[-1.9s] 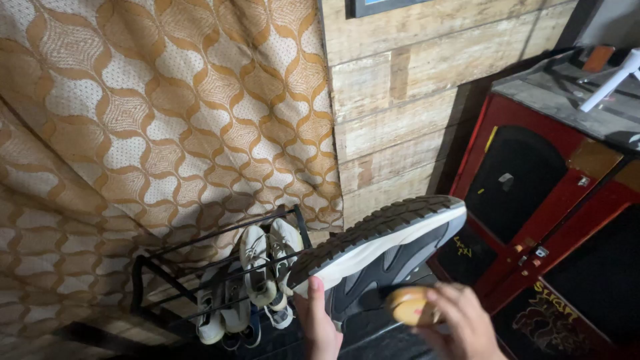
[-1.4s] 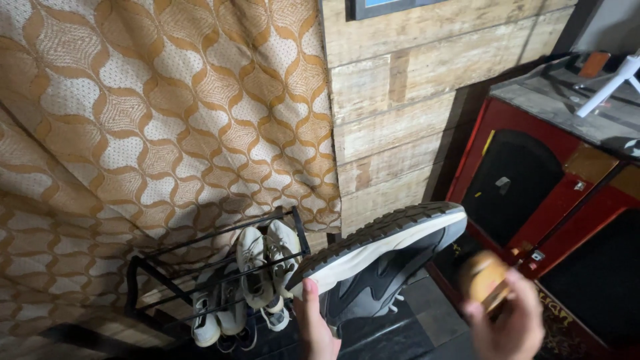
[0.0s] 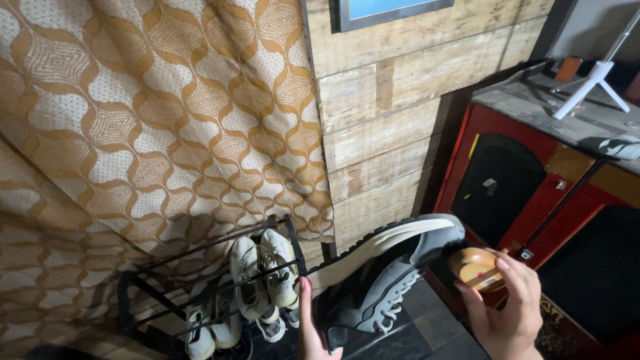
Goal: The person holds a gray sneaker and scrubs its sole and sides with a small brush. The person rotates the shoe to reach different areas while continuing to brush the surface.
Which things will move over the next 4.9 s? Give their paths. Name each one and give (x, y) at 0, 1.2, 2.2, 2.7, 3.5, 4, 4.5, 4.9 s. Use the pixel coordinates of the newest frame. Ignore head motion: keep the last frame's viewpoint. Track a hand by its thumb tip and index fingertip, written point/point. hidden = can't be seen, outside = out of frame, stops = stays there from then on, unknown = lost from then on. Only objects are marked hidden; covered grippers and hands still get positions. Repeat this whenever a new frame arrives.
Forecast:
gray sneaker with white midsole: (378, 275) (372, 265) (372, 266) (374, 269) (365, 267) (360, 266) (359, 263) (357, 261)
small oval wooden shoe brush: (476, 269) (442, 271) (411, 304) (446, 273) (420, 297) (385, 321) (447, 264) (382, 308)
left hand: (303, 280)/(332, 269) (302, 280)/(344, 261) (301, 278)/(340, 259) (299, 280)/(326, 267) (291, 286)/(301, 282) (297, 293)/(287, 282) (294, 290)/(286, 293) (297, 280)/(282, 263)
right hand: (464, 283)/(502, 260) (435, 293)/(463, 261) (410, 327)/(422, 287) (433, 296)/(469, 263) (415, 321)/(436, 281) (384, 344)/(396, 303) (438, 284)/(470, 252) (388, 326)/(401, 293)

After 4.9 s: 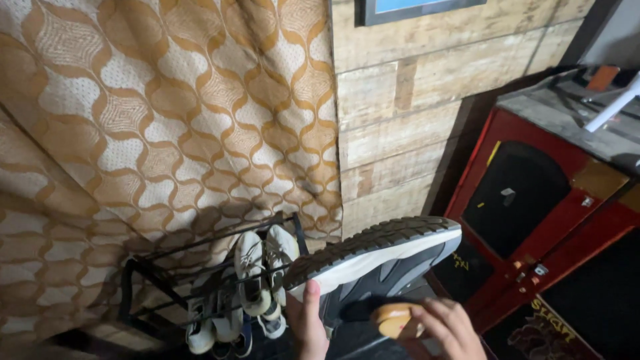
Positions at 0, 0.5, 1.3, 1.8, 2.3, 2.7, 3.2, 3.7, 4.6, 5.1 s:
gray sneaker with white midsole: (372, 268) (365, 249) (361, 246) (362, 242) (363, 241) (362, 242) (364, 248) (365, 243) (366, 242) (360, 240)
small oval wooden shoe brush: (397, 320) (432, 288) (405, 288) (433, 261) (470, 253) (426, 263) (450, 268) (368, 306) (434, 248) (393, 255)
left hand: (310, 284)/(294, 264) (298, 269)/(292, 257) (317, 272)/(293, 244) (331, 279)/(290, 237) (339, 289)/(288, 234) (332, 284)/(286, 234) (317, 264)/(291, 239) (320, 261)/(296, 241) (326, 255)/(299, 236) (320, 244)/(301, 234)
right hand: (401, 339)/(418, 307) (424, 307)/(449, 281) (402, 309)/(420, 279) (433, 284)/(454, 251) (460, 269)/(495, 247) (429, 280)/(448, 254) (437, 287)/(468, 253) (360, 334)/(380, 291) (425, 271)/(451, 237) (391, 281)/(409, 245)

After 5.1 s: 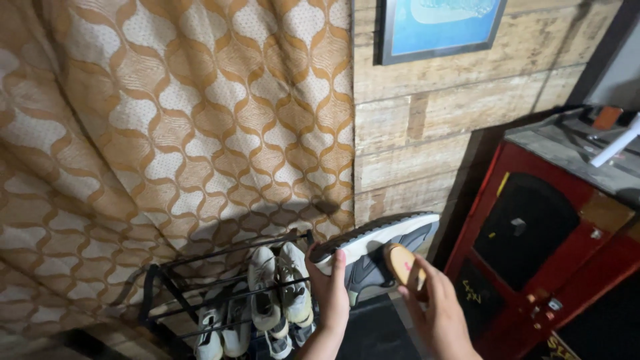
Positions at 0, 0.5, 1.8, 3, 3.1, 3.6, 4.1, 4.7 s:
gray sneaker with white midsole: (373, 252) (368, 251) (351, 245) (361, 242) stops
small oval wooden shoe brush: (404, 267) (379, 277) (393, 248) (383, 262) (404, 252) (379, 267) (422, 242) (365, 286)
left hand: (337, 252)/(318, 244) (330, 253)/(316, 246) (323, 244)/(305, 237) (327, 243)/(309, 234) (324, 245)/(308, 234) (327, 244)/(309, 235) (320, 250)/(304, 235) (329, 250)/(310, 242)
right hand: (402, 291)/(419, 258) (378, 303)/(392, 267) (388, 268)/(406, 244) (381, 287)/(398, 255) (399, 273)/(418, 246) (377, 295)/(395, 260) (418, 264)/(440, 237) (364, 313)/(380, 275)

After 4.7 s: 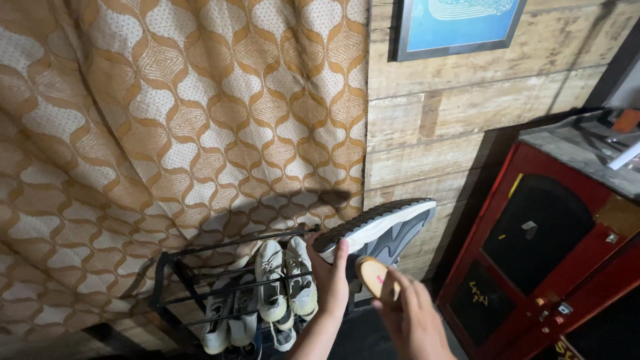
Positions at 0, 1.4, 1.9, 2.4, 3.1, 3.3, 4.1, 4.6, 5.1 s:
gray sneaker with white midsole: (374, 235) (374, 246) (378, 243) (378, 243) (369, 238) (365, 236) (362, 242) (366, 247) (363, 240)
small oval wooden shoe brush: (377, 279) (416, 252) (421, 262) (427, 256) (426, 246) (440, 242) (442, 239) (415, 269) (400, 267)
left hand: (342, 242)/(323, 234) (343, 256)/(324, 239) (351, 253)/(329, 236) (346, 259)/(324, 234) (333, 253)/(315, 230) (328, 249)/(309, 231) (317, 251)/(308, 238) (317, 254)/(310, 239) (324, 247)/(307, 233)
right hand: (375, 306)/(392, 268) (412, 277)/(432, 244) (416, 288)/(436, 253) (423, 281)/(442, 246) (423, 269)/(442, 237) (429, 264)/(460, 237) (436, 260)/(460, 232) (417, 288)/(428, 261) (399, 291)/(416, 259)

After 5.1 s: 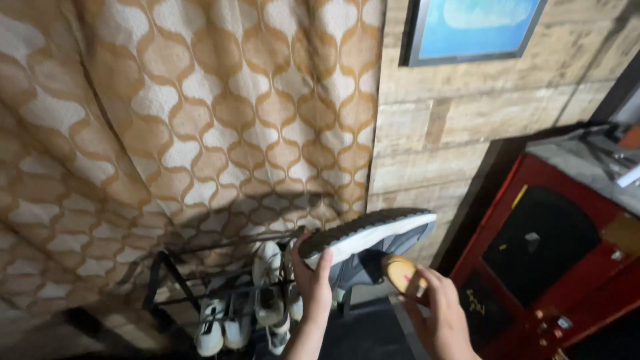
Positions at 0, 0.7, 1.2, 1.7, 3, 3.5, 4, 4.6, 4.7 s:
gray sneaker with white midsole: (366, 246) (354, 245) (360, 251) (359, 251) (353, 257) (359, 262) (354, 262) (357, 267) (356, 269)
small oval wooden shoe brush: (403, 275) (396, 264) (383, 258) (442, 244) (390, 265) (415, 263) (436, 261) (448, 263) (454, 266)
left hand: (326, 251)/(308, 236) (322, 252)/(301, 236) (330, 260)/(306, 238) (328, 262)/(302, 237) (335, 266)/(305, 242) (324, 271)/(303, 244) (312, 269)/(298, 247) (307, 273)/(296, 249) (307, 273)/(297, 250)
right hand: (401, 300)/(420, 268) (395, 290)/(413, 258) (381, 284)/(399, 249) (436, 263)/(460, 237) (394, 287)/(408, 259) (420, 282)/(432, 257) (432, 282)/(454, 254) (443, 281)/(464, 256) (445, 281)/(468, 251)

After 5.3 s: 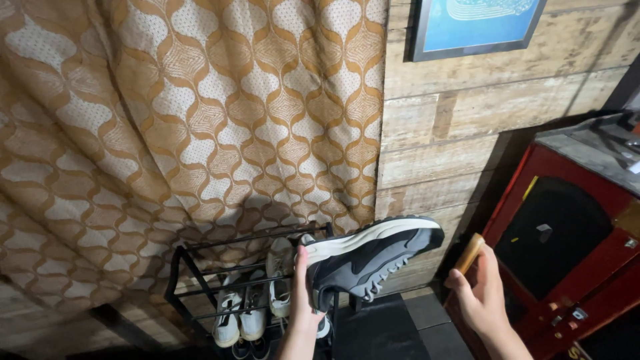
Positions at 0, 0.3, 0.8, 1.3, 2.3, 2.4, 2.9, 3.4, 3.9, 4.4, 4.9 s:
gray sneaker with white midsole: (370, 256) (383, 264) (394, 264) (396, 272) (366, 264) (364, 264) (372, 257) (368, 253) (360, 256) (362, 250) (367, 258)
small oval wooden shoe brush: (467, 257) (470, 258) (486, 250) (490, 250) (443, 270) (453, 261) (387, 289) (416, 273) (434, 255) (381, 298) (442, 274)
left hand: (301, 249)/(326, 243) (313, 252)/(342, 259) (346, 310)/(326, 248) (372, 315)/(352, 259) (335, 285)/(320, 267) (330, 284)/(313, 262) (343, 283)/(326, 269) (344, 280)/(323, 269) (337, 277)/(318, 266) (333, 272)/(321, 263) (329, 275)/(321, 268)
right hand: (457, 271)/(470, 240) (457, 272)/(471, 241) (480, 257)/(474, 256) (486, 262)/(479, 263) (429, 291)/(463, 254) (441, 281)/(475, 246) (378, 317)/(400, 277) (409, 299)/(429, 265) (426, 277)/(447, 247) (372, 320)/(391, 285) (437, 291)/(457, 265)

